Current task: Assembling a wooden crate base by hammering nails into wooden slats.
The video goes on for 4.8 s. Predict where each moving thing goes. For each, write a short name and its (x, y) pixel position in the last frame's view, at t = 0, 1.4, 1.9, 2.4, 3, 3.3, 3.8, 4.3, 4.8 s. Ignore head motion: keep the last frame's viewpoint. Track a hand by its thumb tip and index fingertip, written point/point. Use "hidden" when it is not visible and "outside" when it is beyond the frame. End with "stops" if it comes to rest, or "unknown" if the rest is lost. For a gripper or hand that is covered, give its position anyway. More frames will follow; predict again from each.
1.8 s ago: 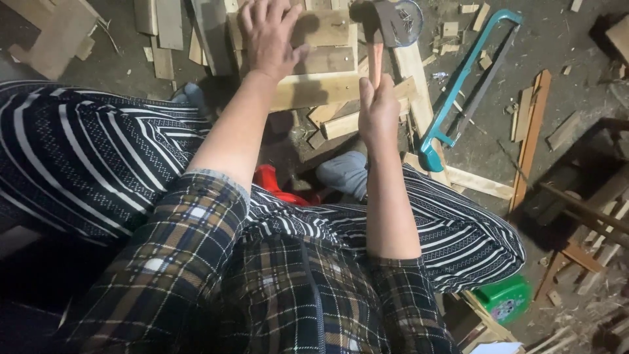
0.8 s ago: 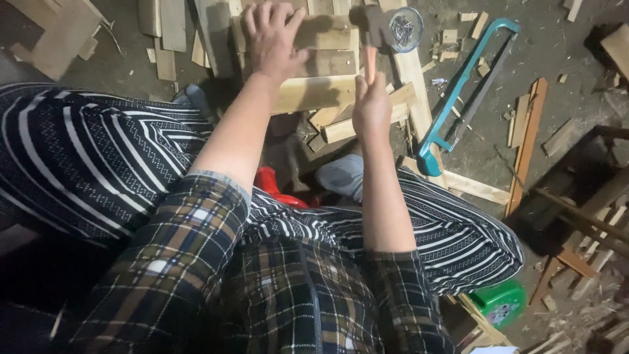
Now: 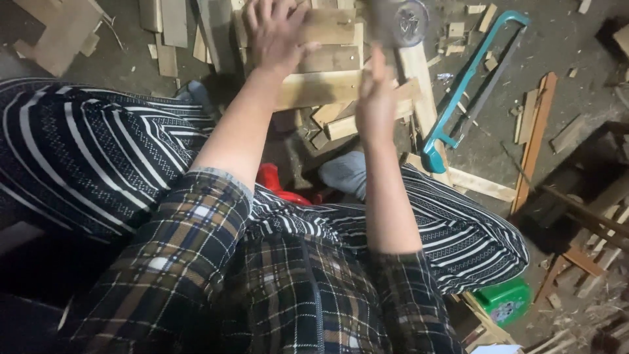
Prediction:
claw hammer with orange and black handle: (378, 59) (400, 76) (399, 78) (391, 76) (342, 79) (347, 72) (335, 84) (393, 66) (385, 60)
left hand: (324, 45)/(309, 4) (316, 45)/(307, 9) (317, 46)/(308, 12) (316, 50)/(310, 14) (292, 62)/(310, 14) (302, 49)/(312, 13) (308, 31)/(310, 9) (330, 43)/(316, 8) (317, 49)/(316, 9)
right hand: (366, 70)/(379, 44) (382, 99)/(398, 61) (377, 97)/(384, 78) (372, 94)/(383, 90) (353, 100)/(359, 101) (353, 92)/(356, 86) (354, 99)/(359, 99) (375, 88)/(380, 89) (374, 77)/(384, 81)

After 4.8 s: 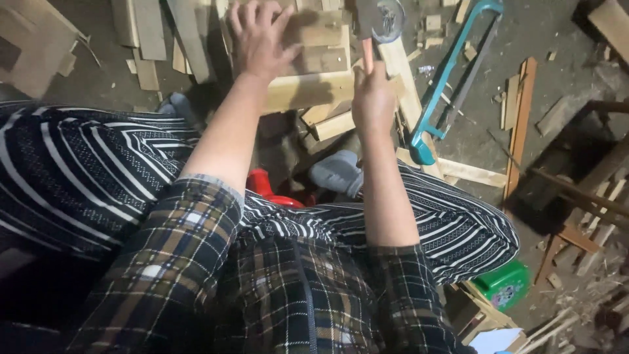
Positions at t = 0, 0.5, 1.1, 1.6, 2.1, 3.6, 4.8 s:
claw hammer with orange and black handle: (368, 53) (357, 60) (372, 62) (373, 55) (360, 61) (377, 81) (365, 53)
left hand: (298, 47)/(293, 7) (287, 49)/(293, 5) (300, 40)/outside (305, 41)/(293, 5) (303, 43)/(293, 2) outside (292, 43)/(290, 5)
right hand: (358, 72)/(369, 75) (349, 82)/(360, 48) (357, 78)/(370, 62) (361, 79)/(368, 86) (351, 75)/(364, 59) (361, 96)/(362, 92) (357, 66)/(361, 68)

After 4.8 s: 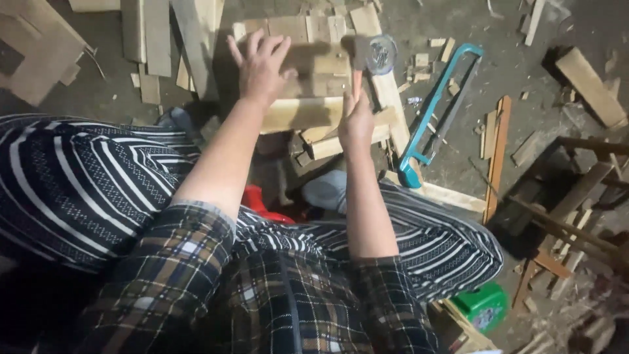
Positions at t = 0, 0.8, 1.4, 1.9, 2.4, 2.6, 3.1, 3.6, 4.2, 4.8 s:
claw hammer with orange and black handle: (357, 83) (363, 89) (351, 94) (349, 87) (328, 102) (324, 109) (329, 114) (314, 122) (313, 134) (313, 134)
left hand: (289, 70)/(289, 36) (289, 73)/(286, 40) (285, 75)/(284, 43) (238, 58)/(242, 36) (260, 53)/(251, 48) (260, 61)/(253, 46) (261, 63)/(256, 48) (264, 60)/(240, 37) (252, 62)/(242, 34) (254, 63)/(245, 34)
right hand: (350, 95)/(353, 96) (358, 108)/(360, 110) (347, 106)/(353, 101) (342, 104)/(349, 81) (320, 114)/(315, 131) (318, 117)/(310, 128) (319, 123)/(311, 138) (306, 145)/(314, 154) (390, 69)/(394, 68) (390, 63)/(391, 65)

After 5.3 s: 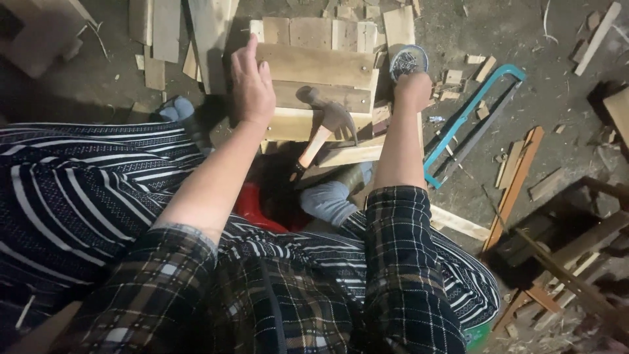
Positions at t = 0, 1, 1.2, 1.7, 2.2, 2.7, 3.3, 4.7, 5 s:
claw hammer with orange and black handle: (316, 143) (316, 143) (316, 143) (316, 143) (316, 143) (316, 143) (330, 134) (312, 81) (305, 84)
small metal nail: hidden hidden (333, 80) (273, 62) (261, 57) (252, 57) (261, 50) stops
left hand: (265, 66)/(256, 36) (265, 64)/(254, 35) (262, 60)/(256, 34) (252, 64)/(259, 51) (261, 65)/(261, 54) (251, 49)/(261, 53) (274, 64)/(265, 42) (270, 70)/(267, 48) (274, 66)/(267, 47)
right hand: (408, 81)/(408, 83) (400, 66)/(409, 49) (347, 64)/(349, 60) (283, 62)/(286, 57) (284, 53)/(286, 50) (268, 54)/(274, 53) (305, 155)/(319, 160) (300, 119)/(309, 123) (303, 121)/(313, 121)

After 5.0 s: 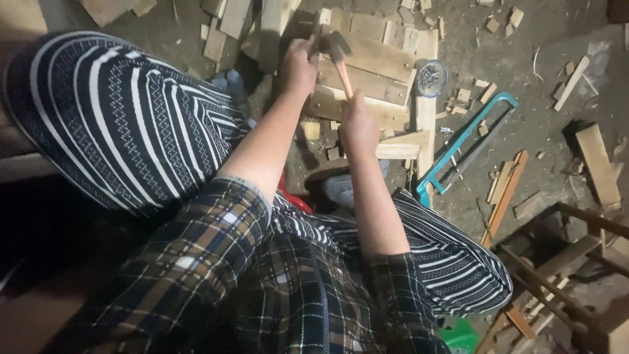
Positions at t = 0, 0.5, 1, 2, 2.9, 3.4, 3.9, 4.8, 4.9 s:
claw hammer with orange and black handle: (344, 79) (369, 74) (361, 64) (364, 64) (364, 66) (364, 61) (370, 58) (354, 63) (354, 65)
left hand: (316, 59)/(313, 42) (314, 57)/(314, 28) (314, 59)/(312, 34) (311, 58)/(314, 33) (309, 64)/(305, 43) (308, 64)/(311, 52) (311, 66)/(312, 55) (310, 65)/(309, 56) (308, 66)/(306, 58)
right hand: (345, 107)/(353, 109) (358, 99)/(363, 107) (352, 94)/(357, 103) (356, 89)/(363, 98) (356, 90)/(364, 96) (354, 82)/(365, 90) (357, 82)/(366, 87) (353, 80)/(359, 80) (351, 82)/(356, 91)

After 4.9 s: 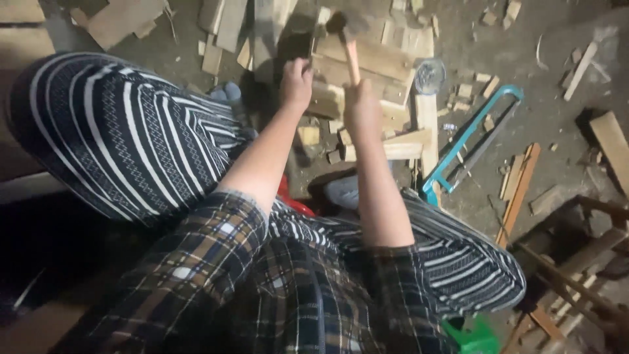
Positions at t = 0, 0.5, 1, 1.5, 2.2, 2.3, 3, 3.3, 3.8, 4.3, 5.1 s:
claw hammer with orange and black handle: (353, 63) (357, 62) (356, 63) (348, 61) (358, 50) (367, 52) (353, 61) (371, 64) (383, 85) (413, 100) (422, 101)
left hand: (309, 67)/(307, 58) (311, 70)/(308, 62) (311, 67)/(309, 60) (309, 69)/(312, 50) (308, 67)/(311, 50) (309, 63)/(313, 46) (310, 65)/(314, 52) (308, 65)/(311, 48) (309, 66)/(312, 51) (306, 66)/(308, 56) (307, 65)/(309, 56)
right hand: (350, 80)/(356, 89) (353, 86)/(358, 94) (350, 86)/(356, 84) (344, 87)/(351, 95) (348, 70)/(356, 79) (355, 68)/(368, 57) (347, 86)/(354, 91) (357, 80)/(366, 84) (369, 101)/(369, 107) (400, 117)/(401, 122) (404, 114)/(406, 117)

